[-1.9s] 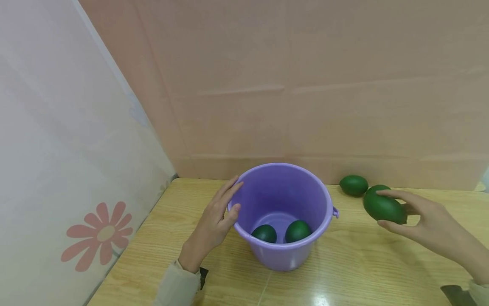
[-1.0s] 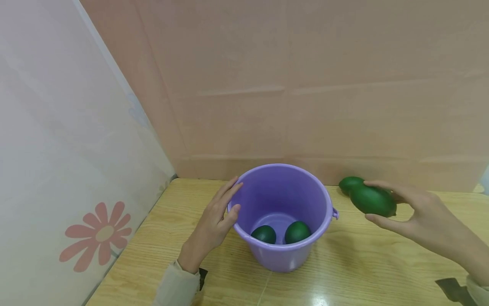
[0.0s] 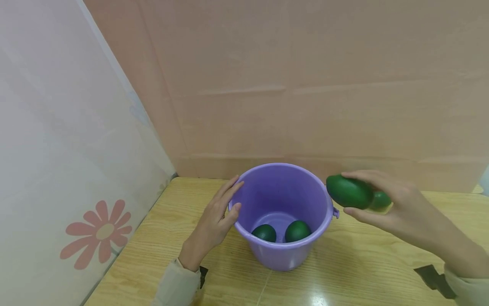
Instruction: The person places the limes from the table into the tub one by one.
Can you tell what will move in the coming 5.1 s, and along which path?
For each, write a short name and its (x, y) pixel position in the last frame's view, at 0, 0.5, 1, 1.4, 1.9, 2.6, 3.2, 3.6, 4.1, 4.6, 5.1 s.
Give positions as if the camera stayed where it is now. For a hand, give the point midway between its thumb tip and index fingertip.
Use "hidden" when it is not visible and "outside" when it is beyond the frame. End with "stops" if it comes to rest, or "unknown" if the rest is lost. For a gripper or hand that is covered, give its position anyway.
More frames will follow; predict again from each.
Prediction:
green lime: (350, 192) (332, 191) (318, 195) (308, 196) (300, 194) (292, 195) (289, 201) (289, 200) (272, 218) stops
right hand: (354, 198) (334, 199) (318, 202) (309, 202) (300, 199) (291, 199) (288, 205) (288, 202) (291, 193) (294, 192) (301, 187)

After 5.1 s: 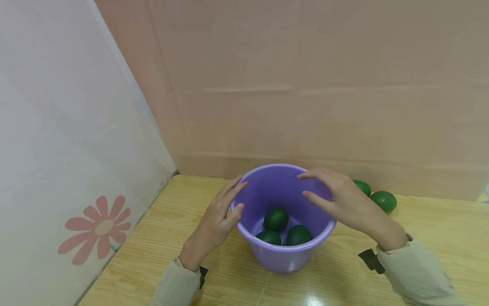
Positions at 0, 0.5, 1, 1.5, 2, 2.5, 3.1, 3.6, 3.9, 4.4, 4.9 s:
right hand: (306, 189) (321, 183) (336, 181) (352, 183) (362, 187) (373, 192) (377, 197) (377, 199) (378, 200) (380, 202) (382, 207)

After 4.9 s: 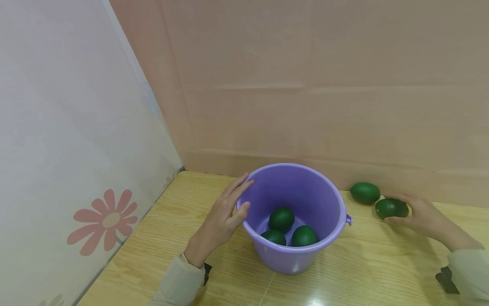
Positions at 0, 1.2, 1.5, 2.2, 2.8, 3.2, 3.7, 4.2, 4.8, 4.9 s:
green lime: (391, 209) (391, 213) (390, 212) (388, 205) (382, 196) (378, 193) (372, 191) (361, 190) (350, 189) (347, 189)
right hand: (391, 210) (391, 214) (390, 212) (389, 206) (384, 198) (380, 196) (373, 195) (363, 195) (351, 196) (349, 195)

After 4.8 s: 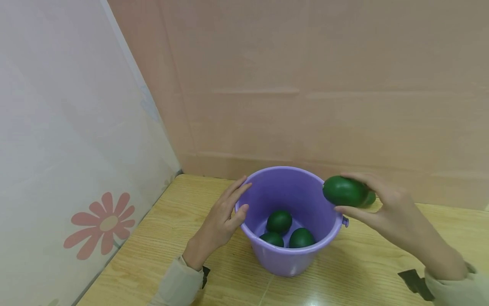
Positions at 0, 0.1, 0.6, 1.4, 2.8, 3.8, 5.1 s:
green lime: (345, 191) (343, 191) (330, 193) (310, 199) (299, 207) (284, 224) (284, 224)
right hand: (347, 198) (345, 197) (331, 199) (309, 205) (297, 211) (297, 209) (332, 190)

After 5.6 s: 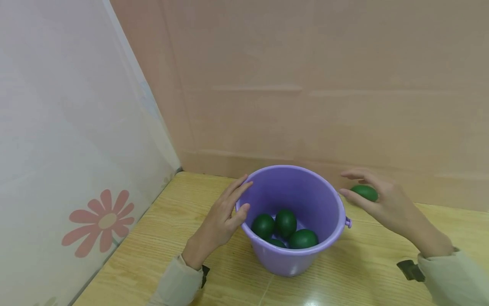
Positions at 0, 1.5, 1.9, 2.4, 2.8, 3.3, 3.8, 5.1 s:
right hand: (348, 187) (367, 195) (363, 193) (363, 195) (364, 197) (362, 204) (361, 205) (366, 198)

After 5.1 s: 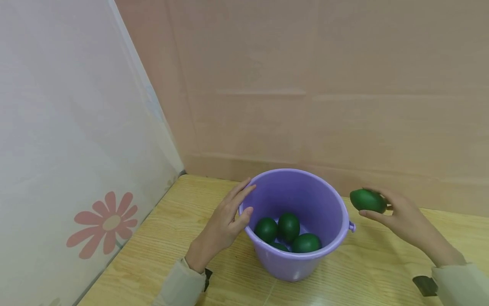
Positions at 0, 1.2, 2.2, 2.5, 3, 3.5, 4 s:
green lime: (368, 201) (364, 193) (336, 197) (324, 198) (315, 204) (312, 209) (300, 216)
right hand: (370, 202) (365, 197) (336, 204) (323, 205) (315, 209) stops

